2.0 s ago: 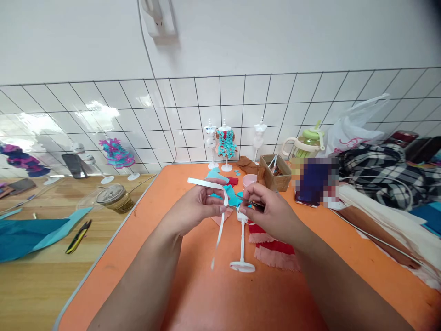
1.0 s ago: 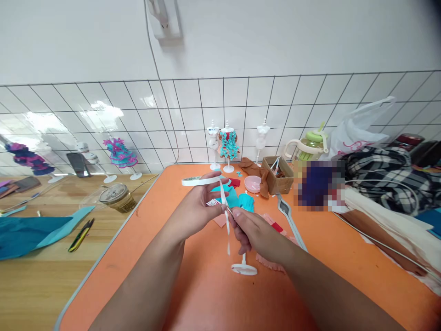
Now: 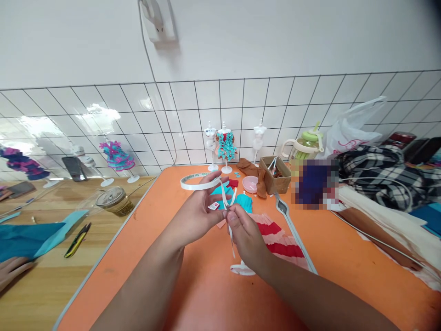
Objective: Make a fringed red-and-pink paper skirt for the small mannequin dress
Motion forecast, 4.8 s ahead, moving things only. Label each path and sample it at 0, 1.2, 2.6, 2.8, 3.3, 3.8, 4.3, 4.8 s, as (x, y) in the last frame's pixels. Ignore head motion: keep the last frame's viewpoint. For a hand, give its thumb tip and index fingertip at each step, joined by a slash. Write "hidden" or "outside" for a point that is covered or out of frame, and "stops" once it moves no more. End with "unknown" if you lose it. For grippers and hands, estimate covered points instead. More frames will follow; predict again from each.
black thread snips: (227, 211) (249, 231) hidden hidden hidden hidden hidden hidden
left hand: (231, 211)/(225, 172) (225, 206)/(216, 166) (239, 215)/(232, 172) (240, 215)/(230, 171) (230, 210)/(217, 165) (230, 212)/(218, 166) (235, 214)/(226, 170) (238, 216)/(225, 169)
right hand: (229, 212)/(227, 224) (239, 211)/(236, 230) (234, 209)/(226, 218) (234, 208)/(229, 220) (231, 208)/(232, 226) (228, 211)/(232, 226) (231, 209)/(233, 225) (233, 210)/(228, 221)

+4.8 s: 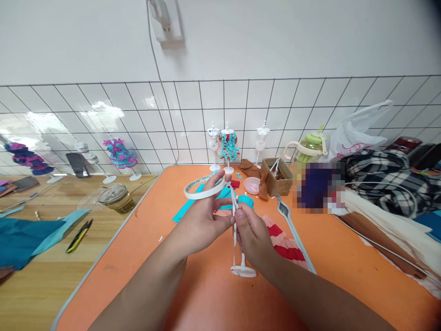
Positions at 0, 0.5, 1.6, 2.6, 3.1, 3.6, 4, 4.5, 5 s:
white double-sided tape roll: (205, 188) (207, 188) (201, 184) (199, 181) (180, 175) (192, 180) (195, 181) (187, 186) (190, 187)
black thread snips: hidden hidden (241, 226) (241, 224) (235, 217) (248, 206) (269, 196) (263, 203) (255, 220)
left hand: (241, 216)/(228, 169) (243, 217)/(229, 170) (235, 213)/(225, 169) (233, 208)/(225, 169) (201, 174)/(207, 170) (225, 201)/(217, 168) (220, 204)/(221, 180) (216, 190)/(212, 188) (220, 196)/(214, 185)
right hand: (235, 210)/(229, 222) (240, 210)/(230, 222) (238, 206)/(235, 224) (237, 205)/(234, 223) (235, 219)/(231, 229) (231, 212)/(234, 214) (252, 201)/(255, 205) (248, 209)/(256, 216) (240, 228)/(260, 232)

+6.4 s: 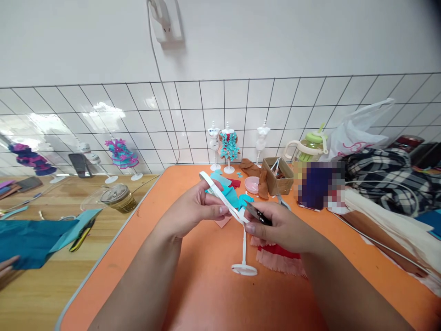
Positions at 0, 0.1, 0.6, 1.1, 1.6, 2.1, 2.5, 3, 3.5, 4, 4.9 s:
white double-sided tape roll: (214, 188) (215, 188) (209, 184) (210, 186) (212, 187) (210, 188) (216, 187) (214, 187) (215, 187) (228, 195) (238, 190)
black thread snips: (258, 214) (259, 214) (258, 194) (242, 231) (233, 216) hidden hidden hidden (235, 213) (257, 201) (267, 187)
left hand: (231, 211)/(228, 192) (232, 212)/(227, 193) (229, 210)/(224, 190) (228, 208)/(223, 190) (228, 209)/(226, 192) (229, 207)/(227, 191) (230, 209)/(229, 190) (230, 208)/(229, 189) (226, 205)/(225, 188) (242, 223)/(240, 186) (246, 208)/(241, 181)
right hand: (244, 228)/(254, 230) (246, 226)/(255, 229) (249, 196)/(244, 193) (234, 213)/(234, 232) (238, 216)/(235, 234) (231, 211)/(235, 229) (232, 208)/(230, 224) (234, 209)/(230, 224) (239, 212)/(244, 233) (240, 204)/(240, 208) (255, 189)/(250, 190)

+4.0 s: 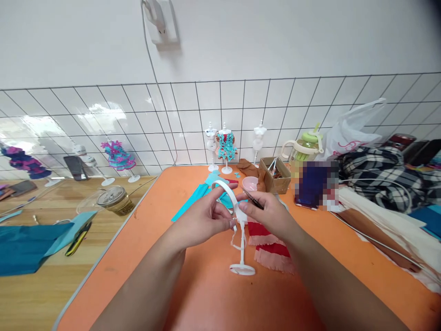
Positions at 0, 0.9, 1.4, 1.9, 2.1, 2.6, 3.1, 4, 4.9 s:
white double-sided tape roll: (225, 195) (235, 190) (224, 182) (225, 182) (222, 183) (226, 183) (223, 183) (222, 184) (211, 186)
black thread snips: (254, 200) (263, 185) hidden (241, 209) (241, 213) hidden hidden hidden (239, 226)
left hand: (240, 223)/(237, 186) (243, 207)/(238, 181) (239, 205)/(219, 168) (237, 210)/(223, 170) (237, 211)/(222, 170) (239, 211)/(221, 170) (238, 213)/(218, 171) (240, 214)/(221, 172) (213, 182)/(218, 174)
right hand: (238, 204)/(237, 208) (252, 188)/(247, 189) (248, 200)/(246, 217) (245, 201)/(249, 223) (245, 200)/(249, 222) (240, 198)/(244, 217) (239, 199)/(241, 217) (239, 200)/(240, 218) (238, 229)/(242, 229)

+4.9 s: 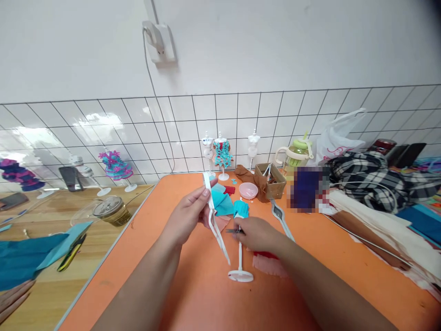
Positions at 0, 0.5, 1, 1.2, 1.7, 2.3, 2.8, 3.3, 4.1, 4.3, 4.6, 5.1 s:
white double-sided tape roll: (209, 193) (191, 211) (198, 221) (201, 220) (201, 221) (196, 221) (219, 242) (240, 224) (225, 209) (228, 202) (233, 200) (240, 196)
black thread snips: (235, 231) (212, 238) stops
left hand: (210, 189)/(215, 181) (188, 213)/(197, 210) (198, 219)/(207, 214) (201, 221)/(210, 216) (201, 221)/(210, 216) (196, 224)/(205, 213) (205, 249)/(221, 232) (223, 258)/(219, 259) (213, 259)/(220, 246) (208, 258)/(219, 235) (216, 268)/(224, 258) (210, 252)/(225, 245)

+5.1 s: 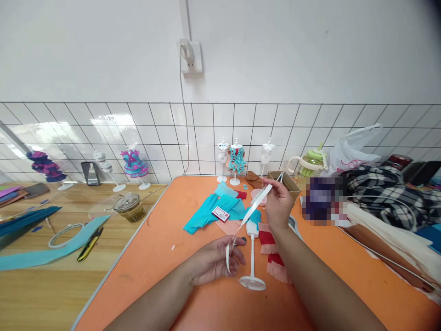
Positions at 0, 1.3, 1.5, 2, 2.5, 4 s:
white double-sided tape roll: (258, 200) (230, 233) (225, 231) (230, 262) (227, 252) (231, 253)
left hand: (233, 253)/(244, 247) (220, 225)/(222, 229) (212, 221)/(221, 231) (229, 253)/(233, 269) (226, 244)/(225, 257) (236, 253)/(237, 262)
right hand: (268, 187)/(263, 182) (238, 222)/(225, 222) (249, 223)/(238, 233) (249, 254)/(244, 251) (338, 203)/(335, 207) (244, 254)/(242, 260)

